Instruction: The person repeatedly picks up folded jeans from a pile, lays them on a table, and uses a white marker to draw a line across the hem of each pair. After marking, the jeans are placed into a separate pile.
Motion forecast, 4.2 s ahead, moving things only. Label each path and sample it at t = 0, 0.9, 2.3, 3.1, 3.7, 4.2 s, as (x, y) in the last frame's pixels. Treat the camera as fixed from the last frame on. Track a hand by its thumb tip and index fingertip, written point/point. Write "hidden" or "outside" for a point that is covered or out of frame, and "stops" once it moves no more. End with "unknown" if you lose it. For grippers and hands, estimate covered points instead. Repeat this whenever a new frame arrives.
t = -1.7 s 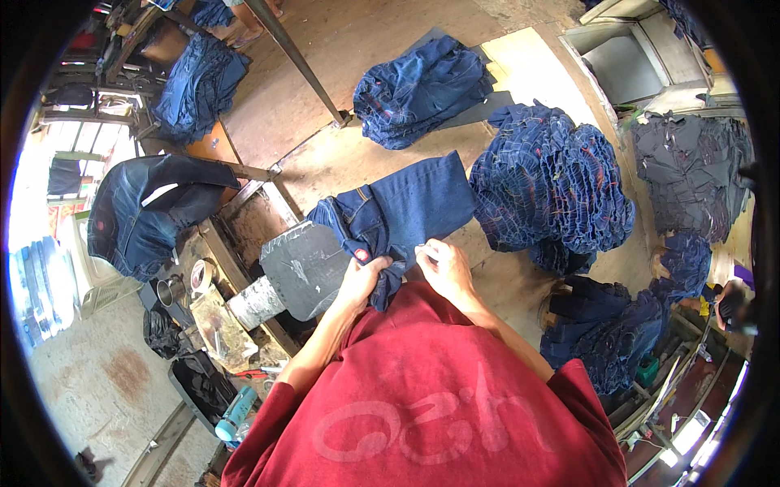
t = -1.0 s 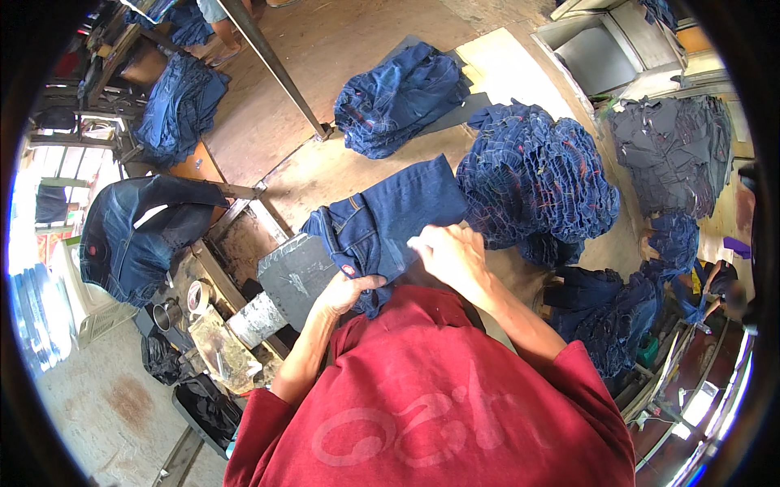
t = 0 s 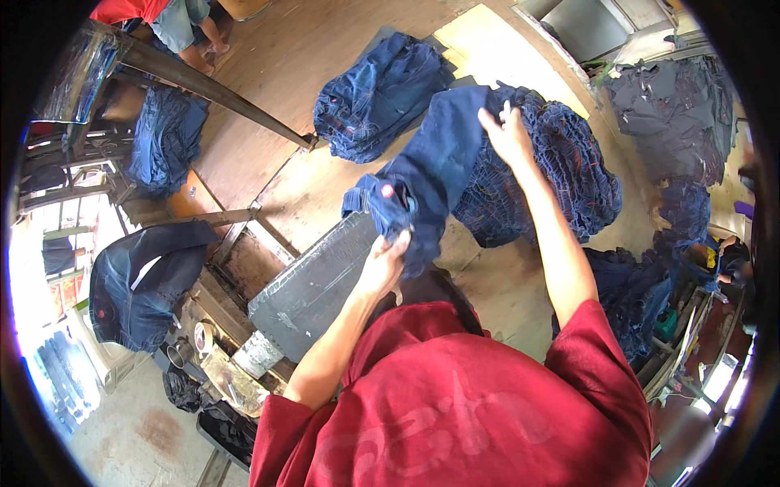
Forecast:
blue denim jeans: (420, 177) (373, 228) (331, 280) (342, 276) stops
small white marker tool: (505, 117) (418, 226) (319, 296) (411, 217) (310, 283) (328, 296)
left hand: (406, 232)/(409, 219) (338, 220)/(349, 224) (320, 213)/(309, 224) (325, 208)/(317, 204) stops
right hand: (481, 114)/(502, 119) (392, 243)/(403, 223) (329, 300)/(323, 292) (406, 223)/(417, 220) (314, 288)/(310, 284) (337, 304)/(329, 300)

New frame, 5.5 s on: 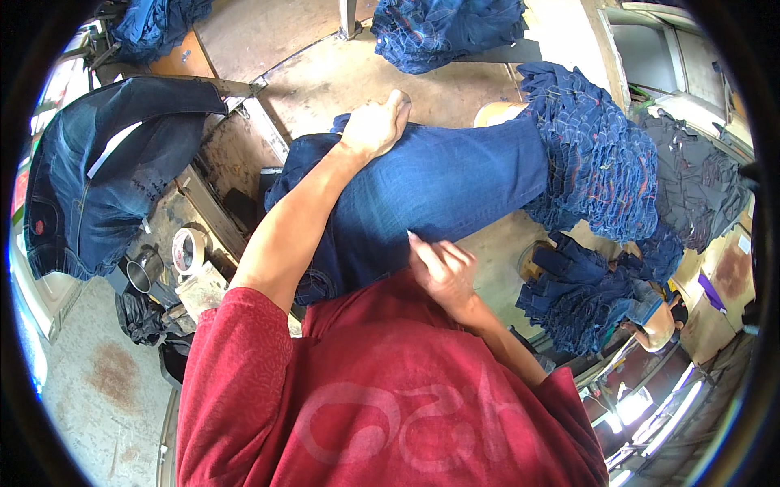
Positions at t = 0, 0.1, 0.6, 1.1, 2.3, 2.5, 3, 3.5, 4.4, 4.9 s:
small white marker tool: (411, 236) (417, 244) (405, 220) (409, 222) (416, 225) (450, 213) (445, 208) (413, 212) (427, 232) (446, 224)
left hand: (407, 110)/(401, 101) (408, 110)/(401, 102) (409, 110)/(404, 100) (409, 110)/(404, 99) (409, 111)/(404, 102) (406, 115)/(392, 106) (366, 239)/(360, 231) (367, 250)/(362, 246) (408, 249)/(400, 231) (413, 242)/(413, 247)
right hand: (419, 244)/(413, 239) (422, 247)/(416, 240) (411, 235)/(406, 220) (415, 231)/(412, 225) (422, 235)/(419, 229) (443, 224)/(448, 213) (436, 206)/(445, 209) (400, 216)/(401, 221) (419, 233)/(416, 228) (434, 220)/(448, 227)

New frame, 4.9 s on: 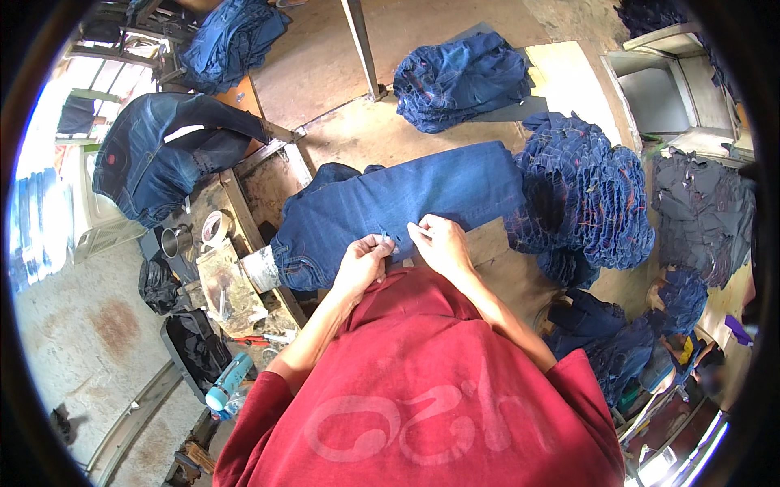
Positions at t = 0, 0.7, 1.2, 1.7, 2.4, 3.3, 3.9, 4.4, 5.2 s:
blue denim jeans: (390, 209) (392, 209) (392, 207) (396, 200) (394, 211) (453, 180) (567, 107) (534, 36) (488, 68)
small white marker tool: (420, 230) (423, 235) (425, 238) (414, 233) hidden (541, 188) (510, 257) (648, 260) (684, 213)
left hand: (389, 241)/(390, 247) (381, 247)/(380, 254) (384, 255)/(390, 246) (369, 267)/(375, 219) (283, 239)/(265, 240) (375, 199)/(371, 195) (534, 2)/(529, 11) (420, 14)/(424, 12) (387, 106)/(384, 103)
right hand: (408, 224)/(423, 235) (412, 230)/(426, 241) (412, 233)/(425, 236) (410, 234)/(425, 241) (522, 193)/(513, 209) (546, 182)/(533, 196) (508, 249)/(503, 256) (651, 243)/(643, 255) (676, 203)/(682, 210)

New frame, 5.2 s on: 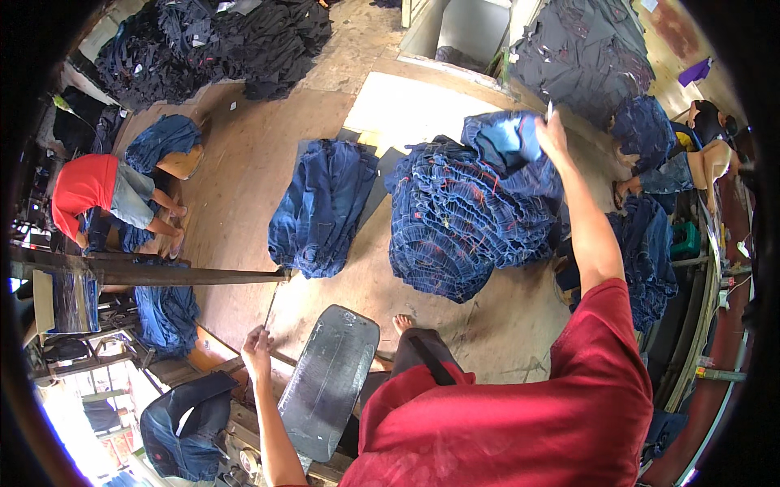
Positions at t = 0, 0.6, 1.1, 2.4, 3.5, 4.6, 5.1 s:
blue denim jeans with loose thread: (512, 149) (340, 145) (341, 351) (344, 349) (349, 323) (321, 336) (327, 382)
small white marker tool: (550, 111) (367, 207) (369, 393) (439, 197) (438, 125) (340, 206) (369, 266)
left hand: (262, 330)/(262, 326) (279, 178)/(326, 160) (304, 371)/(314, 358) (295, 436)/(291, 428) (407, 324)/(382, 298) (362, 356)/(336, 343) (322, 403)/(278, 395)
right hand: (533, 116)/(546, 109) (355, 216)/(355, 184) (377, 414)/(373, 393) (405, 206)/(418, 200) (398, 137)/(422, 145) (298, 220)/(333, 230) (367, 276)/(374, 267)

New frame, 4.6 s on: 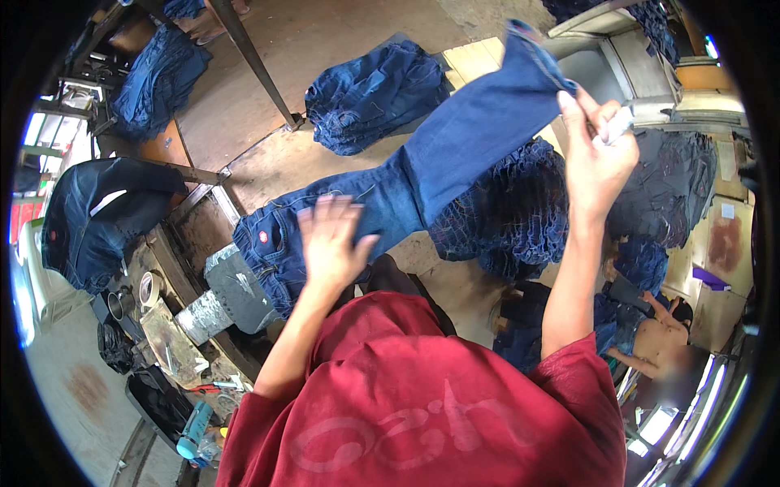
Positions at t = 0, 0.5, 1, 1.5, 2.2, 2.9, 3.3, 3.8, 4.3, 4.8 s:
blue denim jeans with loose thread: (396, 189) (313, 244) stops
small white marker tool: (615, 125) (475, 166) (338, 229) (429, 193) (327, 205) (340, 227) (333, 213) (335, 213) stops
left hand: (372, 240)/(360, 209) (289, 264)/(247, 227) (335, 199)/(320, 202) (338, 193)/(319, 197) (342, 190)/(323, 186) (342, 189)/(320, 189) (344, 188)/(326, 186) (344, 187)/(322, 190) (344, 187)/(325, 189) (345, 188)/(329, 189)
right hand: (562, 92)/(578, 125) (469, 172)/(475, 171) (344, 240)/(344, 227) (417, 191)/(422, 205) (331, 216)/(329, 204) (345, 237)/(341, 227) (338, 224)/(334, 216) (339, 221)/(335, 214) (343, 226)/(340, 221) (344, 224)/(341, 221)

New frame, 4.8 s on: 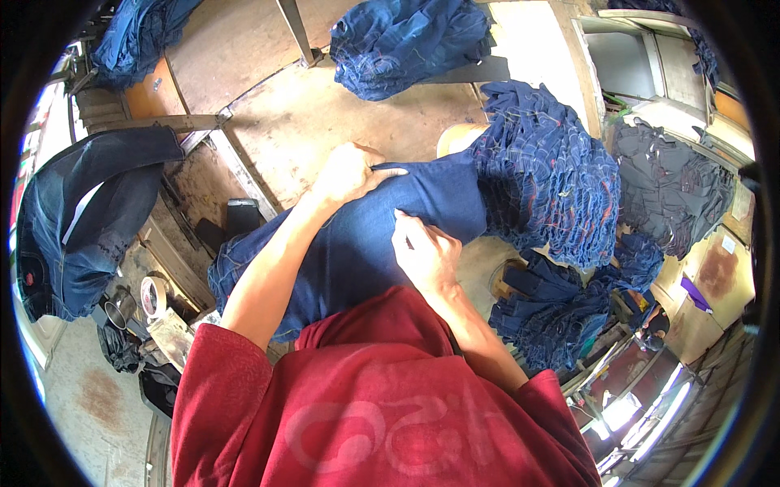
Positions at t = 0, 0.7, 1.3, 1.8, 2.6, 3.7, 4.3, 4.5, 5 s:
blue denim jeans with loose thread: (360, 237) (359, 236) (359, 236) (347, 249) (323, 258) (326, 258) stops
small white marker tool: (397, 214) (402, 221) (402, 218) (464, 236) (277, 274) (280, 270) (278, 264) (281, 268) (283, 268)
left hand: (402, 176)/(378, 170) (400, 174)/(375, 169) (400, 175)/(370, 171) (321, 221)/(313, 182) (271, 252)/(264, 244) (273, 242)/(269, 245) stops
right hand: (402, 225)/(400, 222) (404, 227)/(404, 230) (404, 226)/(407, 227) (464, 244)/(463, 233) (285, 285)/(281, 280) (286, 278)/(283, 277) stops

